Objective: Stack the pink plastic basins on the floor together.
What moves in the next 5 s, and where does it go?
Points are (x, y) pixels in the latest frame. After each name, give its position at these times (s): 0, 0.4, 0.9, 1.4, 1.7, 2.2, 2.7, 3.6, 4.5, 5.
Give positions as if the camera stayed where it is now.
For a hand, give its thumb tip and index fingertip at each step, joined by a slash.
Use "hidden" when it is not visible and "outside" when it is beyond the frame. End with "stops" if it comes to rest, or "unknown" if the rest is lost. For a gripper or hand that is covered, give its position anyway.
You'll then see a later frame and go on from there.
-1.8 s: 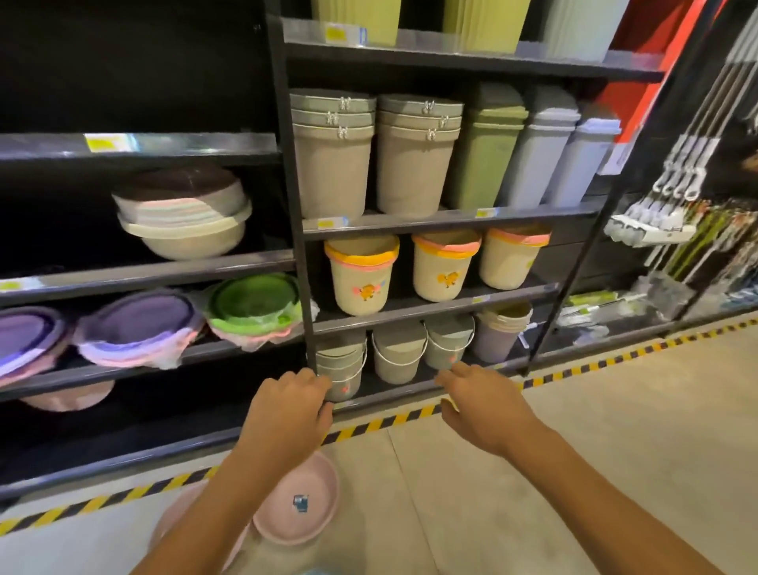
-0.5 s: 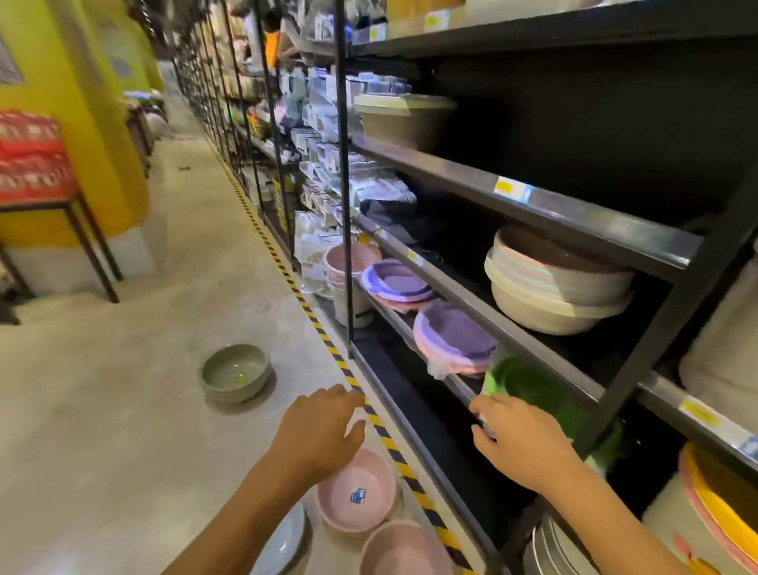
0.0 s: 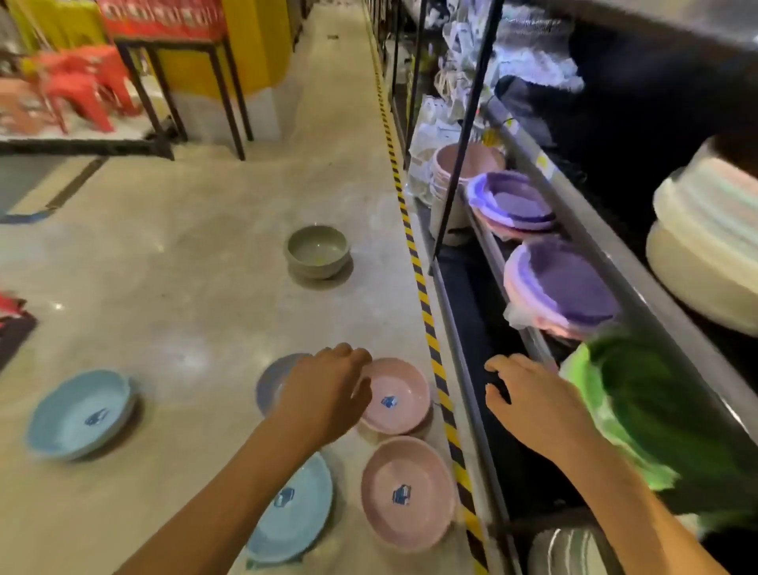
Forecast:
pink plastic basin: (407, 493) (407, 493) (404, 502) (406, 503) (404, 499) (343, 473) (285, 495) (283, 507) (286, 480) (286, 480)
left hand: (371, 377)/(369, 358) (367, 471)/(369, 457) (368, 483)/(369, 475) (369, 496)/(366, 472) (364, 491)/(363, 467) (298, 479)/(293, 457) (237, 519)/(228, 497) (243, 527)/(228, 510) (225, 470)/(224, 457) (311, 433)/(309, 423)
right hand: (487, 379)/(486, 364) (451, 472)/(454, 468) (444, 493)/(446, 480) (445, 502)/(448, 485) (446, 497)/(450, 480) (393, 458)/(392, 444) (330, 467)/(327, 454) (319, 481)/(320, 467) (295, 449)/(299, 440) (358, 414)/(360, 409)

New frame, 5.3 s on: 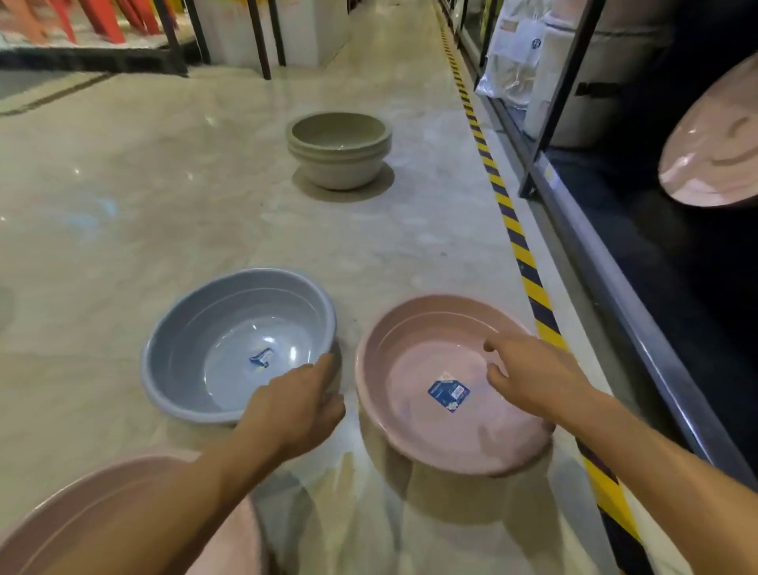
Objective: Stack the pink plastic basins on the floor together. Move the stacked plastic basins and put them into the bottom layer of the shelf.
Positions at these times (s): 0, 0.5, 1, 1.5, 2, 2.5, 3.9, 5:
pink plastic basin: (454, 384) (459, 384) (410, 383) (119, 557) outside outside (127, 554) (127, 554)
left hand: (342, 390)/(332, 373) (383, 389)/(375, 349) (290, 398)/(284, 342) outside outside outside outside (158, 372)/(140, 346)
right hand: (487, 356)/(482, 341) (533, 364)/(528, 334) (515, 342)/(506, 302) (256, 450)/(236, 395) (200, 558)/(190, 491) (215, 564)/(210, 498) (15, 481)/(42, 452) (307, 318)/(312, 288)

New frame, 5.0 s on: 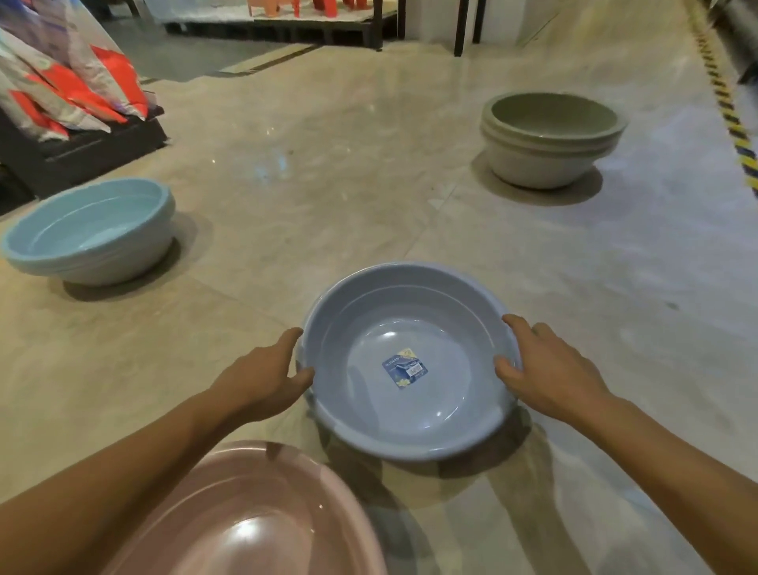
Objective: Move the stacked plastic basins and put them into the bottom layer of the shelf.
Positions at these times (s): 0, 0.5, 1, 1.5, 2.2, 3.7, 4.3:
grey-blue plastic basin: (410, 360) (413, 358) (354, 378) outside outside outside hidden
left hand: (318, 362)/(306, 324) (324, 368)/(307, 324) (215, 406)/(199, 318) outside outside outside unknown
right hand: (492, 352)/(505, 312) (497, 351)/(511, 314) (492, 341)/(503, 281) (373, 537)/(375, 421) outside/(358, 532) (267, 505)/(239, 353) unknown

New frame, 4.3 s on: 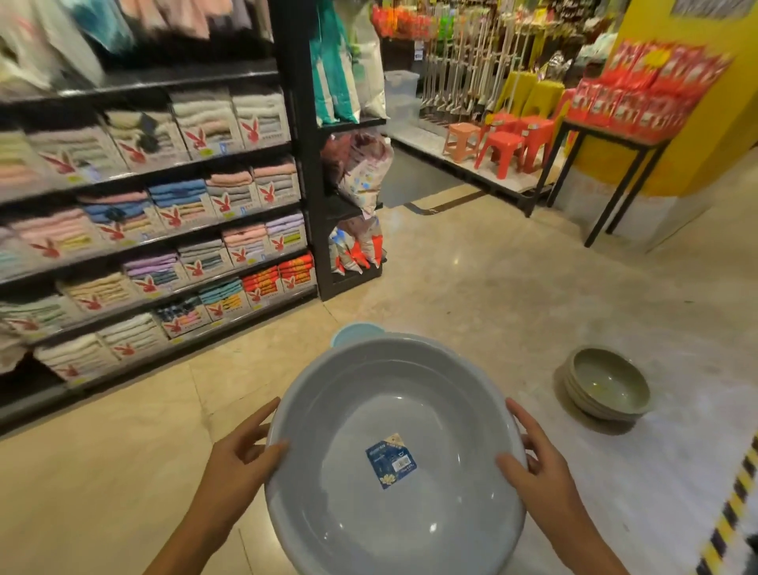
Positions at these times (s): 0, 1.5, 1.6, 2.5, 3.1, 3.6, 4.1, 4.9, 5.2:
grey-blue plastic basin: (396, 462) (334, 284) (339, 275) (366, 307) (368, 340) (363, 342) (362, 343) (398, 229) (409, 178)
left hand: (292, 437)/(283, 399) (275, 268)/(272, 248) (282, 261)/(279, 241) (342, 298)/(346, 292) (338, 335)/(344, 328) (339, 333)/(343, 326) (344, 333)/(342, 321) (376, 216)/(383, 204) (386, 162)/(395, 152)
right hand: (500, 456)/(502, 401) (400, 294)/(408, 262) (401, 286)/(409, 255) (394, 314)/(407, 310) (393, 349)/(402, 340) (386, 354)/(397, 345) (384, 352)/(397, 347) (433, 247)/(443, 233) (455, 193)/(469, 177)

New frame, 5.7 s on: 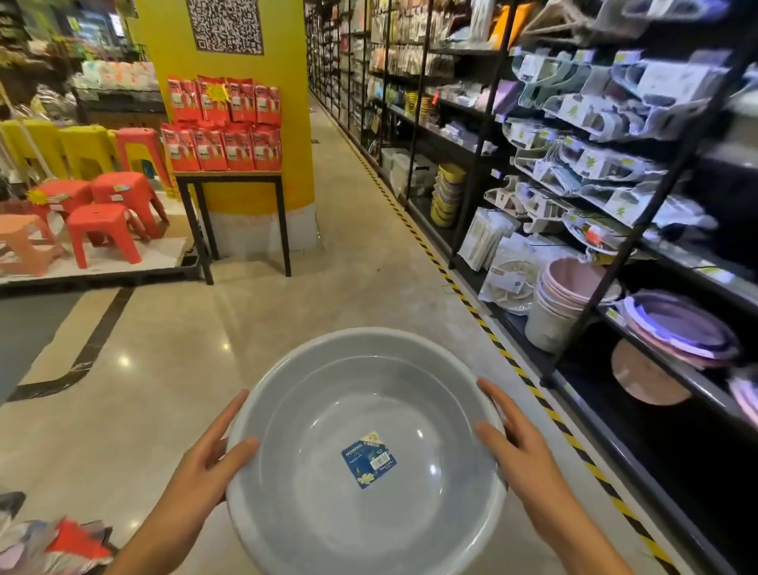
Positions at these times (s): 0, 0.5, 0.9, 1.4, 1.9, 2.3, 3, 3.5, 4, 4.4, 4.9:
grey-blue plastic basin: (367, 460) (361, 349) (404, 304) (439, 265) (446, 266) (442, 332) (438, 369) (436, 372) (435, 370) (435, 370) (459, 361)
left hand: (258, 428)/(244, 385) (296, 311)/(297, 281) (350, 278)/(352, 252) (396, 248)/(396, 229) (415, 250)/(418, 239) (418, 315)/(419, 305) (418, 350)/(422, 339) (418, 353)/(422, 342) (417, 350)/(417, 340) (418, 352)/(419, 342) (441, 343)/(445, 333)
right hand: (478, 421)/(478, 378) (454, 345)/(465, 311) (477, 306)/(487, 283) (496, 270)/(506, 255) (486, 278)/(497, 268) (473, 344)/(482, 336) (467, 379)/(473, 368) (467, 382)/(472, 373) (461, 380)/(474, 373) (461, 382)/(471, 372) (481, 377)/(495, 370)

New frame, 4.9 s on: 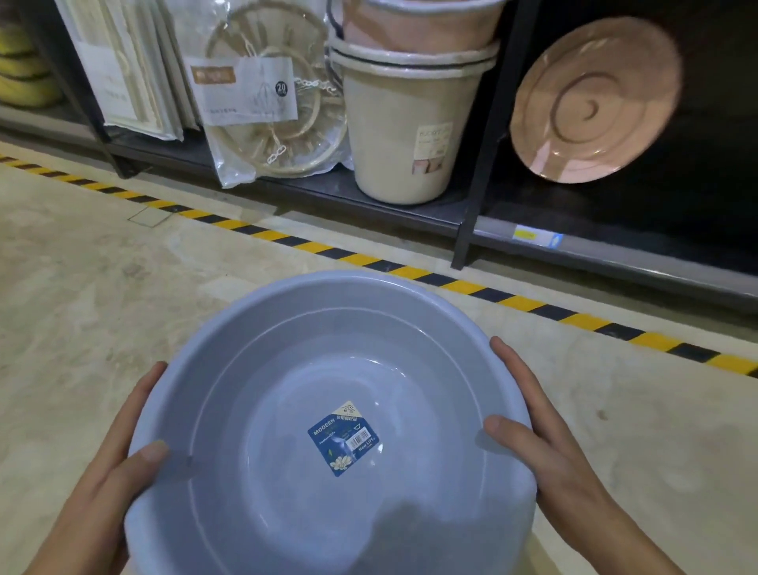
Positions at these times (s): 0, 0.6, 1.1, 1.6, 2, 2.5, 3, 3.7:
grey-blue plastic basin: (335, 445) outside outside outside outside outside outside outside
left hand: (156, 467)/(158, 363) (699, 51)/outside outside outside/(749, 115) (742, 120)/(737, 119) (737, 132)/(738, 115) (741, 128)/(734, 123) outside
right hand: (472, 422)/(493, 341) outside outside outside outside outside outside outside

